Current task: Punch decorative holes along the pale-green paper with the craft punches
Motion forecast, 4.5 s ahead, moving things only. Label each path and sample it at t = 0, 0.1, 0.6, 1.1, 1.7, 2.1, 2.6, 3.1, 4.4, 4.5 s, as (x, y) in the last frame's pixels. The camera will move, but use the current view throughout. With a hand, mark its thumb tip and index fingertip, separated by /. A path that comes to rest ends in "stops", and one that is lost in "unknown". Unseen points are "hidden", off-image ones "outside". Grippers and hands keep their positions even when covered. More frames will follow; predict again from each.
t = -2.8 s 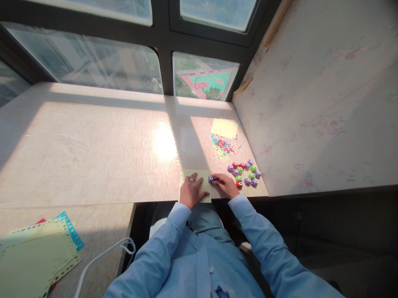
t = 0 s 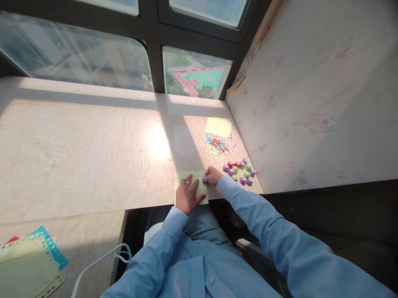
purple craft punch: (205, 180) (205, 181) (206, 183) (213, 185) (178, 198) (169, 186) (172, 187) (178, 185) (185, 180) (186, 181)
pale-green paper sheet: (193, 185) (193, 185) (193, 185) (195, 192) (193, 192) (192, 193) (192, 188) (195, 182) (207, 184) (207, 185)
left hand: (203, 195)/(198, 181) (203, 195)/(197, 181) (202, 198)/(197, 183) (204, 196)/(200, 185) (186, 195)/(183, 189) (174, 185)/(170, 183) (173, 189)/(173, 183) (179, 187)/(179, 182) (184, 182)/(185, 177) (184, 182)/(185, 177)
right hand: (204, 181)/(206, 175) (204, 181)/(206, 175) (207, 186)/(206, 180) (213, 185)/(215, 183) (195, 207)/(194, 199) (211, 207)/(212, 205) (204, 186)/(207, 194) (207, 179)/(208, 183) (218, 183)/(218, 187) (218, 184)/(218, 188)

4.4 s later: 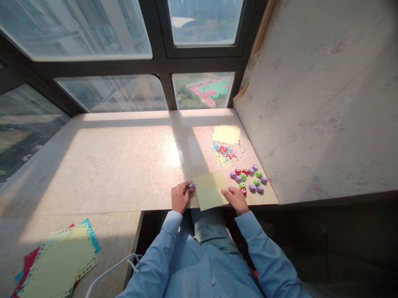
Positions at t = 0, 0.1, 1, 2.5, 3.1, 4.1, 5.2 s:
left hand: (190, 188)/(191, 183) (191, 188)/(191, 183) (192, 191)/(192, 185) (184, 185)/(184, 183) (195, 182)/(186, 190) (195, 180)/(188, 188) unknown
right hand: (222, 190)/(223, 194) (222, 190)/(224, 195) (218, 191)/(221, 189) (224, 182)/(221, 176) (228, 196)/(223, 195) (225, 205)/(220, 204) (221, 206)/(218, 205)

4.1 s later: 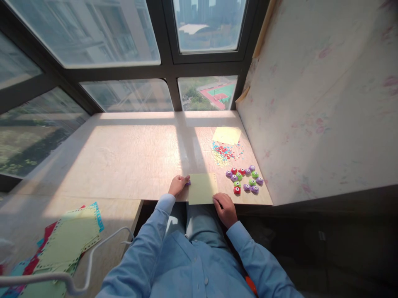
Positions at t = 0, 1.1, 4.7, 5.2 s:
purple craft punch: (188, 181) hidden (135, 177) (135, 177)
right hand: (216, 200)/(212, 199) (212, 201)/(210, 200) (237, 211)/(240, 201) (236, 189)/(238, 184)

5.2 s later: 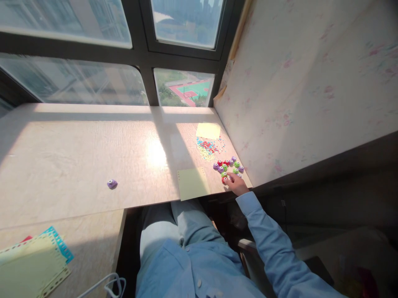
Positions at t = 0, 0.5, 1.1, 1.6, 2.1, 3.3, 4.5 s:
green craft punch: (224, 175) (220, 177) (212, 178) (208, 177) stops
right hand: (225, 179)/(226, 175) (222, 177)/(221, 175) (211, 178)/(210, 176) (209, 177)/(208, 176) stops

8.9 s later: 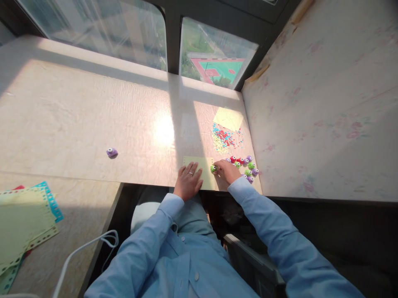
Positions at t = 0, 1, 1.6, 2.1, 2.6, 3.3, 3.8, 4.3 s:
green craft punch: (213, 169) (213, 169) (213, 169) (212, 169) (213, 169) (215, 174) (194, 180) (175, 169)
left hand: (202, 180)/(202, 170) (202, 179)/(202, 169) (202, 179)/(202, 169) (201, 179)/(202, 168) (201, 179)/(201, 169) (195, 175)/(195, 168) (197, 184)/(192, 178) (176, 171)/(177, 167)
right hand: (216, 172)/(213, 167) (213, 169)/(215, 168) (211, 170)/(216, 165) (208, 171)/(215, 165) (215, 172)/(212, 166) (212, 174)/(215, 174) (195, 184)/(196, 178) (217, 193)/(222, 190)

